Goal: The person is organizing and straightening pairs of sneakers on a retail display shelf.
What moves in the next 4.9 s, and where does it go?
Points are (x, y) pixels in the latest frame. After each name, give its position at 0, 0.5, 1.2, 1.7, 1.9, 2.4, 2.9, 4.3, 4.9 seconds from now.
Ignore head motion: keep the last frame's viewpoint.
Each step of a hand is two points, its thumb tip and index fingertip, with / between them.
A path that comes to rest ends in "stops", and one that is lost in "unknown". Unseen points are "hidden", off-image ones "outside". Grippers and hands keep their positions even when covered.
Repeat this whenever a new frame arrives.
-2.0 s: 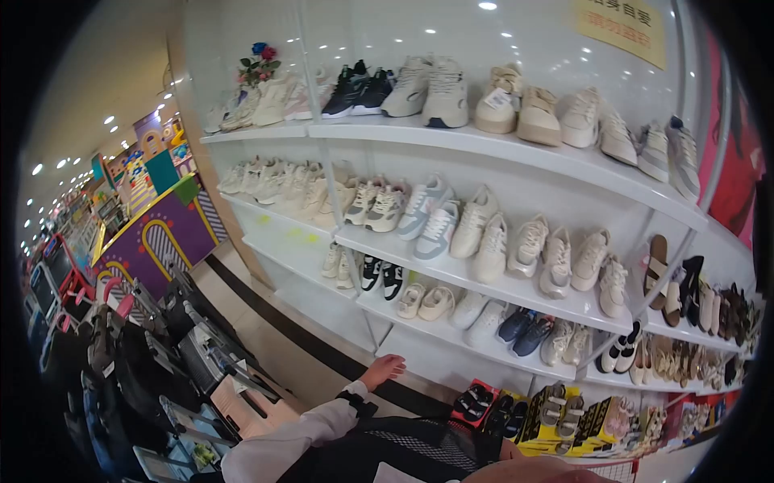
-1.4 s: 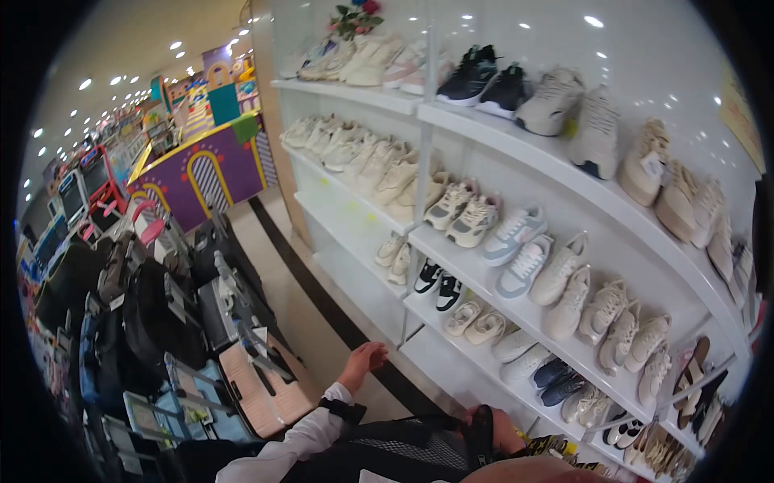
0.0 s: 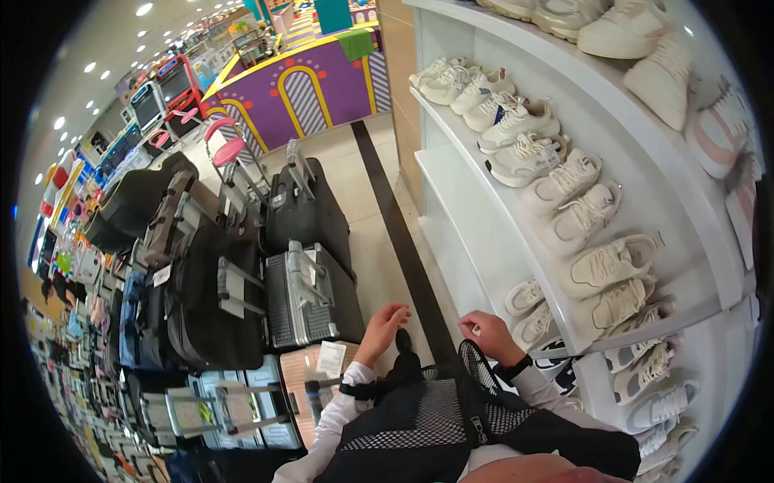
white sneaker with pink heel and blue accent: (475, 92) (475, 92) (475, 92) (480, 90) (481, 92) (482, 95) (474, 78) (430, 144) (435, 141)
white sneaker with pink heel and blue tag: (492, 110) (492, 110) (492, 110) (495, 107) (499, 117) (500, 118) (490, 101) (454, 166) (453, 169)
left hand: (401, 306)/(407, 305) (399, 205)/(406, 207) (460, 95)/(467, 84) (486, 94)/(495, 81) (486, 96)/(495, 84) (491, 99)/(499, 81) (475, 81)/(480, 64) (432, 142)/(438, 131) (440, 139)/(448, 127)
right hand: (462, 324)/(462, 321) (451, 243)/(452, 243) (437, 161)/(437, 159) (482, 102)/(496, 89) (492, 108)/(511, 94) (497, 106)/(516, 95) (481, 97)/(493, 90) (442, 166)/(454, 160) (450, 161)/(464, 155)

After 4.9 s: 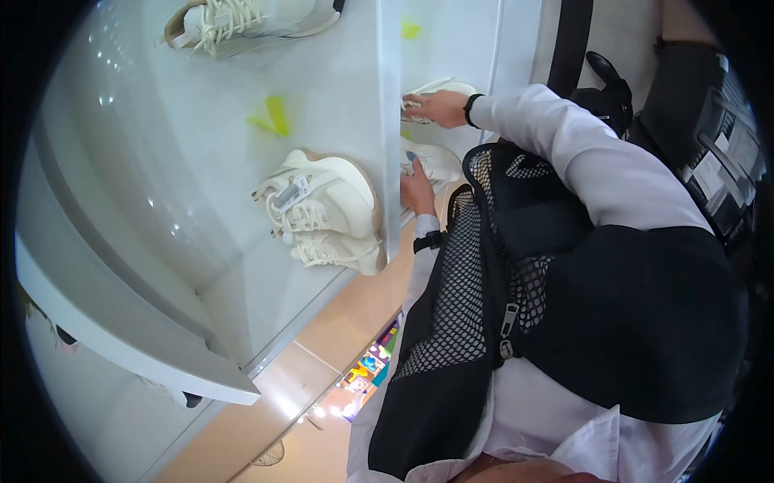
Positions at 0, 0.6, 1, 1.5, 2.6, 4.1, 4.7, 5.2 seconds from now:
white sneaker with pink heel and blue tag: (435, 100) (421, 120) (424, 121) (437, 124) stops
white chunky sneaker with black toe tip: (254, 18) (254, 18) (254, 18) (254, 18) (254, 18) (251, 193) (254, 147) (259, 144)
white chunky sneaker with black toe tip: outside outside outside outside outside (259, 85) (266, 81) (268, 80)
left hand: (418, 155)/(394, 164) (413, 148)/(391, 157) (420, 146)/(392, 149) (449, 150)/(430, 146) (272, 39)/(196, 74) (254, 179)/(221, 238) (257, 131)/(213, 177) (263, 128)/(220, 173)
right hand: (432, 115)/(404, 106) (440, 122)/(430, 109) (442, 121)/(429, 110) (500, 81)/(489, 67) outside (324, 72)/(250, 40) (310, 85)/(251, 50) (313, 82)/(252, 48)

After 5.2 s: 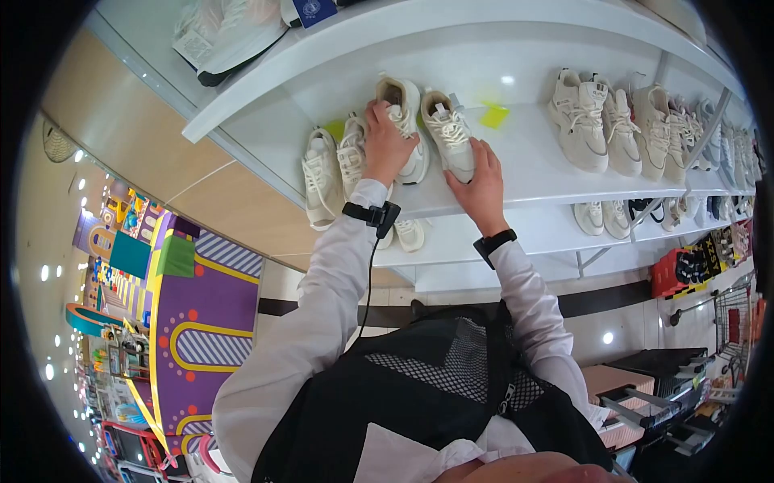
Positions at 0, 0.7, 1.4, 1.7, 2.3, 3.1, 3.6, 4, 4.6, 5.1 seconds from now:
cream sneaker with white paper stuffing: (321, 178) (321, 178) (321, 178) (321, 178) (319, 163) (312, 145) (320, 144) (320, 141) (317, 150) (317, 150)
left hand: (415, 132)/(386, 99) (411, 131)/(382, 101) (526, 293)/(537, 288) (516, 271)/(521, 269) (329, 162)/(312, 142) (315, 149)/(297, 142) (325, 143)/(310, 130) (330, 145)/(315, 125) (367, 160)/(352, 141) (556, 144)/(555, 114)
right hand: (449, 169)/(475, 135) (445, 175)/(470, 141) (446, 169)/(477, 141) (491, 158)/(506, 142) (450, 163)/(455, 149) (351, 212)/(350, 171) (359, 208)/(352, 169) (358, 206)/(354, 167) (451, 194)/(452, 165) (602, 151)/(620, 130)

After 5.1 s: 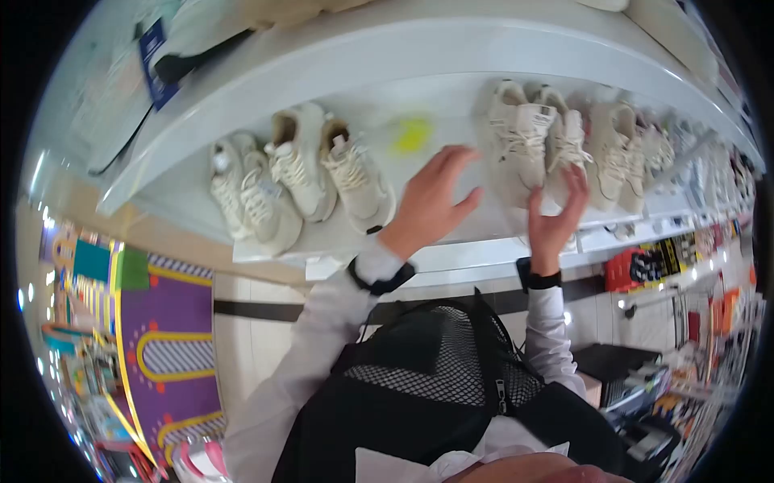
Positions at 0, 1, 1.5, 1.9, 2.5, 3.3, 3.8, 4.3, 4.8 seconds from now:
white sneaker with labelled tongue strap: (519, 141) (521, 142) (473, 156) (449, 163) (447, 164) (413, 143) (411, 164) (438, 155) (402, 139)
left hand: (476, 188)/(477, 152) (533, 158)/(516, 90) (480, 175)/(471, 116) (461, 170)/(442, 107) (463, 180)/(427, 121) (427, 151)/(385, 107) (423, 178)/(380, 135) (450, 180)/(416, 130) (416, 146)/(373, 102)
right hand: (539, 187)/(564, 166) (555, 178)/(582, 163) stops

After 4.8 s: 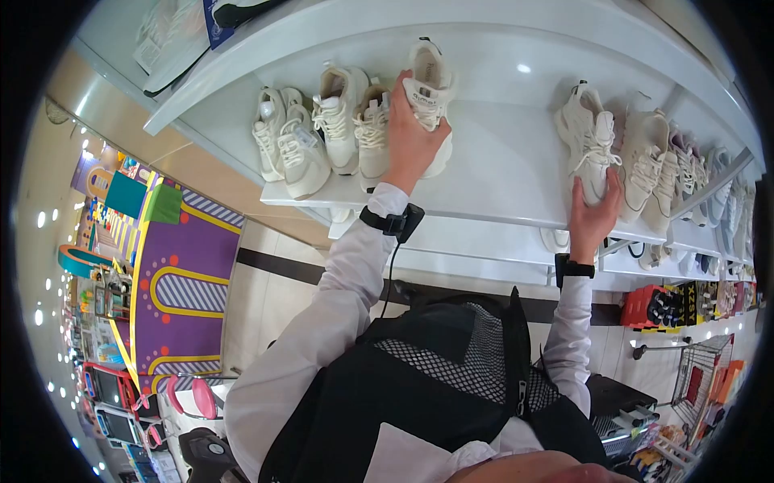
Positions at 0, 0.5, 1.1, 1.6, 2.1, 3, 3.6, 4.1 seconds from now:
white sneaker with labelled tongue strap: (428, 105) (428, 106) (427, 113) (430, 111) (431, 111) (445, 115) stops
white chunky sneaker with tied laces: (588, 140) (588, 141) (587, 138) (588, 137) (491, 129) (490, 141) stops
left hand: (443, 116)/(407, 70) (445, 117)/(408, 73) (446, 122)/(408, 80) (448, 122)/(415, 81) (452, 128)/(409, 81) (444, 169)/(420, 136) (460, 174)/(444, 148) (637, 208)/(624, 149)
right hand: (580, 176)/(609, 166) (580, 176)/(609, 165) (577, 174)/(609, 153) (574, 169)/(603, 142) (484, 171)/(512, 126) (511, 197)/(543, 170) (627, 225)/(646, 214) (649, 220)/(674, 201)

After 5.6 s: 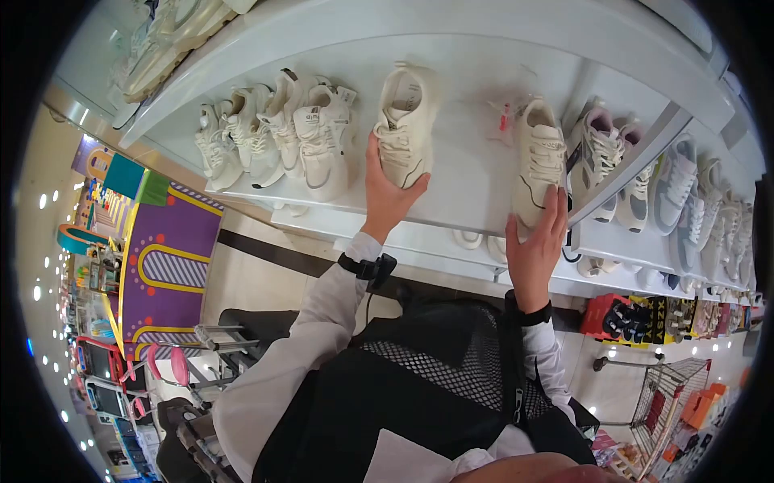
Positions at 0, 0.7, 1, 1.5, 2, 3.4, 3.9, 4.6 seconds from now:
beige sneaker with dark toe piping: (405, 126) (377, 125) (383, 126) (382, 122) (385, 123) (381, 124) (382, 123) hidden
beige sneaker with dark toe piping: (539, 161) (465, 141) (454, 140) (455, 140) (444, 143) (430, 145) stops
left hand: (428, 173)/(378, 125) (416, 168)/(351, 136) (417, 167)/(355, 134) (410, 164)/(350, 126) (405, 166)/(355, 124) (399, 161)/(358, 129) (400, 161)/(363, 128) unknown
right hand: (520, 217)/(558, 187) (462, 193)/(483, 157) (453, 188)/(473, 150) (452, 191)/(474, 152) (445, 198)/(464, 157) (437, 210)/(448, 167) (434, 205)/(452, 156) (424, 202)/(451, 155)

